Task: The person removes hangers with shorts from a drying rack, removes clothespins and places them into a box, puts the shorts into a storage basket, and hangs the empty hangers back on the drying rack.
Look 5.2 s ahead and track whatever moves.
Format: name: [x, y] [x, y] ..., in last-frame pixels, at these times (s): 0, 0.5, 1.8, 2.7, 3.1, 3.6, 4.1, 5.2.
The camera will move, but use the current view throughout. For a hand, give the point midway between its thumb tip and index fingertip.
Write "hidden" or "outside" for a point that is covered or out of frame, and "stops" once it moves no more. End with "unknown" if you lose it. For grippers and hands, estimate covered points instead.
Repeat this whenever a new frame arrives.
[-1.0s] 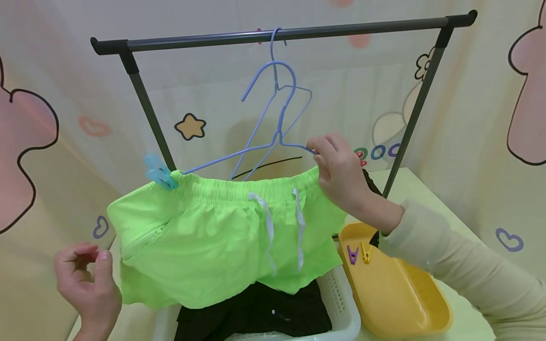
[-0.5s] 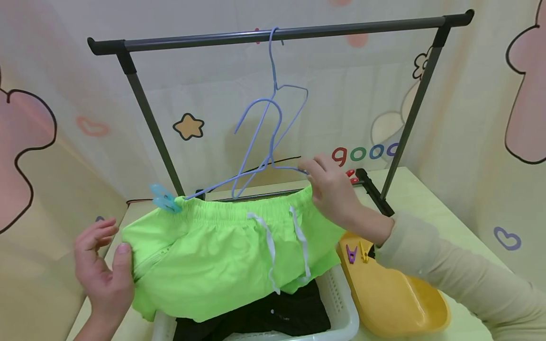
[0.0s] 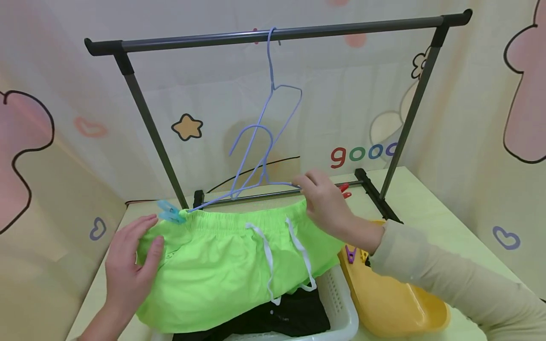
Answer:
neon green shorts: [237, 263] [238, 271] [235, 277] [235, 278] [233, 277] stops
blue wire hanger: [263, 181] [259, 193] [249, 208] [241, 206] stops
red clothespin: [345, 191] [340, 202] [330, 213] [316, 224] [318, 218] [316, 218] [315, 217] [319, 210]
light blue clothespin: [171, 213] [178, 225] [179, 243] [173, 240] stops
left hand: [169, 224] [183, 230] [184, 246] stops
right hand: [303, 187] [301, 198] [289, 210] [304, 204] [315, 208] [321, 211] [320, 209] [328, 202]

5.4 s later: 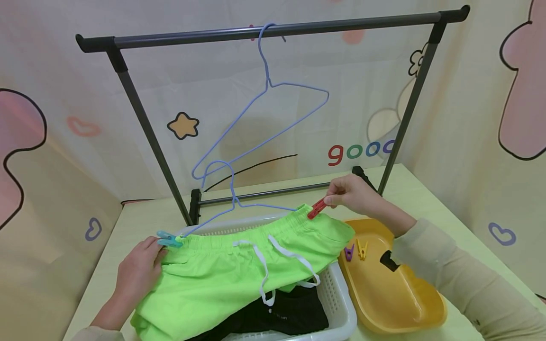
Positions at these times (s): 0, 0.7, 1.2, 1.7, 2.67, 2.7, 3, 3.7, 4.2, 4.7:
red clothespin: [317, 207] [319, 206] [320, 204] [323, 205] [352, 209] [353, 209] [358, 216] [369, 240] [371, 249] [373, 261]
right hand: [326, 199] [329, 198] [331, 196] [333, 197] [356, 201] [356, 202] [359, 209] [361, 227] [362, 234] [362, 245]

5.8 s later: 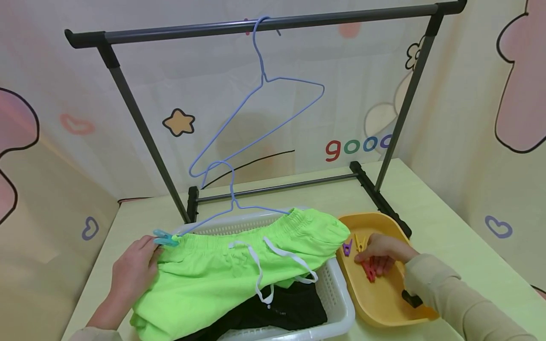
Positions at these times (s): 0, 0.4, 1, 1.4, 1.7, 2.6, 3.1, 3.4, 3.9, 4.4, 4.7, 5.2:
right hand: [358, 256] [359, 254] [360, 236] [354, 226] [345, 219] [312, 215] [291, 217] [279, 219] [261, 220] [242, 220] [230, 221] [210, 222]

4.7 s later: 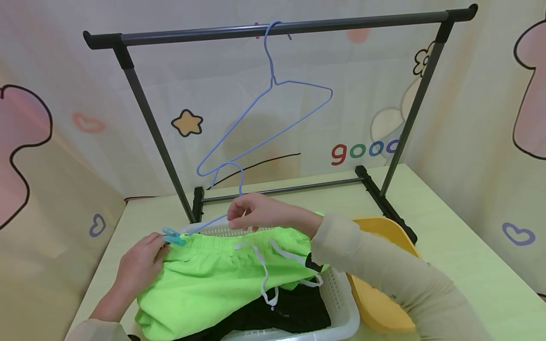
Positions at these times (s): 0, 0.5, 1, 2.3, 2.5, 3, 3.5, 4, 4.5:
light blue clothespin: [174, 238] [174, 238] [174, 238] [171, 236] [170, 234] [170, 234] [174, 234] [178, 219] [190, 222]
right hand: [236, 221] [217, 222] [197, 220] [180, 233] [176, 234] [181, 235] [181, 225] [183, 206] [192, 207]

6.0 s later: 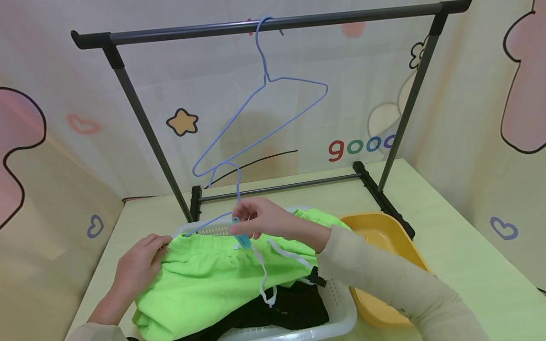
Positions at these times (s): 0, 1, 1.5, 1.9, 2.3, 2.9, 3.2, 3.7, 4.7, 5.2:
light blue clothespin: [242, 237] [289, 225] [312, 220] [329, 213] [343, 208] [359, 212] [366, 220] [371, 231] [373, 244] [374, 246]
right hand: [239, 222] [283, 212] [307, 206] [322, 199] [336, 195] [352, 200] [358, 208] [364, 219] [366, 230] [365, 233]

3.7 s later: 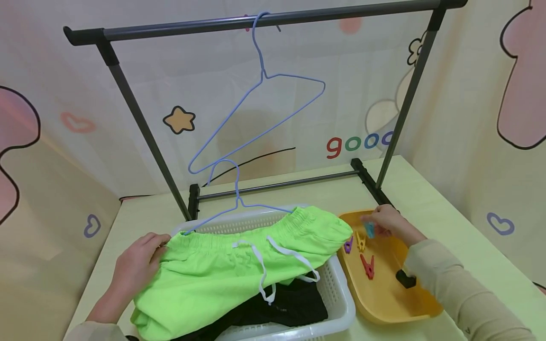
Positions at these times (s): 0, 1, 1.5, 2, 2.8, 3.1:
light blue clothespin: [369, 228] [371, 241] stops
right hand: [362, 216] [364, 227] [363, 230] [362, 231] [362, 232] [364, 227]

